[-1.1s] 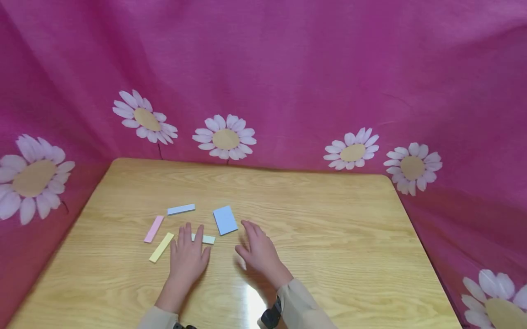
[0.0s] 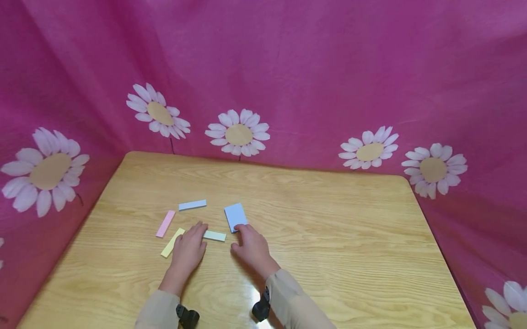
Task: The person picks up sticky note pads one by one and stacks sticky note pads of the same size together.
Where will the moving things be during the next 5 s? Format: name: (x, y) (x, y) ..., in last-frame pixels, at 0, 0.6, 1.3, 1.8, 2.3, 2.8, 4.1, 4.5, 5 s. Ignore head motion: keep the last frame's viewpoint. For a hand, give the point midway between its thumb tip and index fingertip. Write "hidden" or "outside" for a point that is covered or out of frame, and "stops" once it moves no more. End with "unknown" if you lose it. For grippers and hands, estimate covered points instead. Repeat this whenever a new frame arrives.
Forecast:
narrow green sticky note pad: (214, 236) (214, 236) (213, 242) (216, 243) (222, 245) (233, 247) (259, 249) stops
left hand: (212, 230) (213, 233) (215, 236) (217, 238) (223, 241) (232, 244) (256, 246) stops
right hand: (239, 233) (233, 235) (228, 239) (231, 240) (237, 243) (248, 245) (273, 245) stops

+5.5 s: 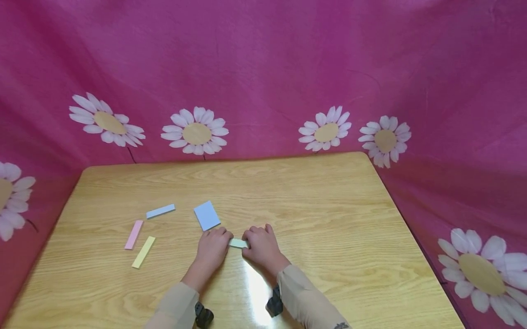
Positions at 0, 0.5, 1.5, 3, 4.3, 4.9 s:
left hand: (234, 237) (239, 235) (238, 231) (244, 229) (249, 225) (244, 226)

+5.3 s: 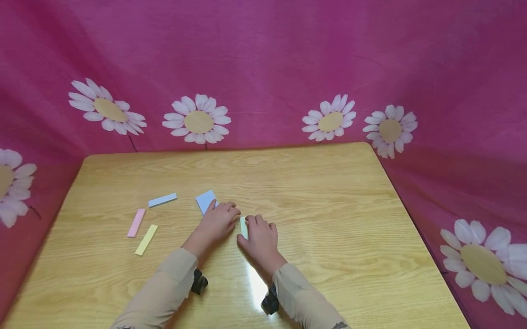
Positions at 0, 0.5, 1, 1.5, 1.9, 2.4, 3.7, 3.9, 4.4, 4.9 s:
left hand: (241, 215) (233, 212) (224, 210) (217, 208) (210, 202) (204, 200) (203, 201) (201, 201) stops
right hand: (247, 224) (242, 222) (237, 221) (235, 216) (231, 216) (229, 215) (219, 210) stops

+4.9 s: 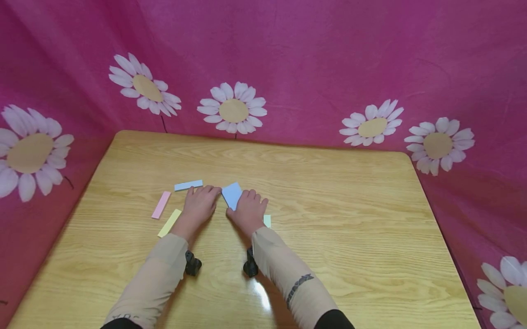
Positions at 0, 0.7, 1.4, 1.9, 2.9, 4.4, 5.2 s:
large blue sticky note pad: (234, 196) (233, 204) (233, 208) (232, 210) (230, 216) (230, 218) (230, 221)
left hand: (223, 194) (230, 198) (234, 204) (234, 207) (232, 215) (232, 217) (231, 221)
right hand: (242, 202) (243, 208) (244, 212) (243, 212) stops

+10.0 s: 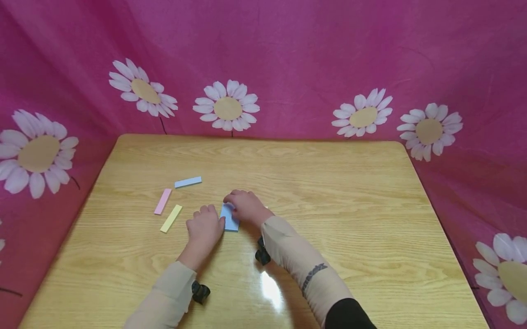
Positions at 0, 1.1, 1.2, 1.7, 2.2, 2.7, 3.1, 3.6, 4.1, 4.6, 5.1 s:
narrow yellow sticky note pad: (171, 218) (171, 218) (171, 218) (171, 218) (171, 218) (171, 218) (171, 218) (171, 217) (173, 217) (189, 219) (197, 219)
left hand: (223, 215) (216, 215) (214, 215) (202, 215) (194, 215) (187, 216) (179, 219) (174, 222) (175, 223) (189, 224) (195, 226)
right hand: (234, 205) (231, 205) (230, 205) (226, 205) (222, 206) (218, 206) (213, 206) (214, 207) (215, 207) (214, 210) (214, 215)

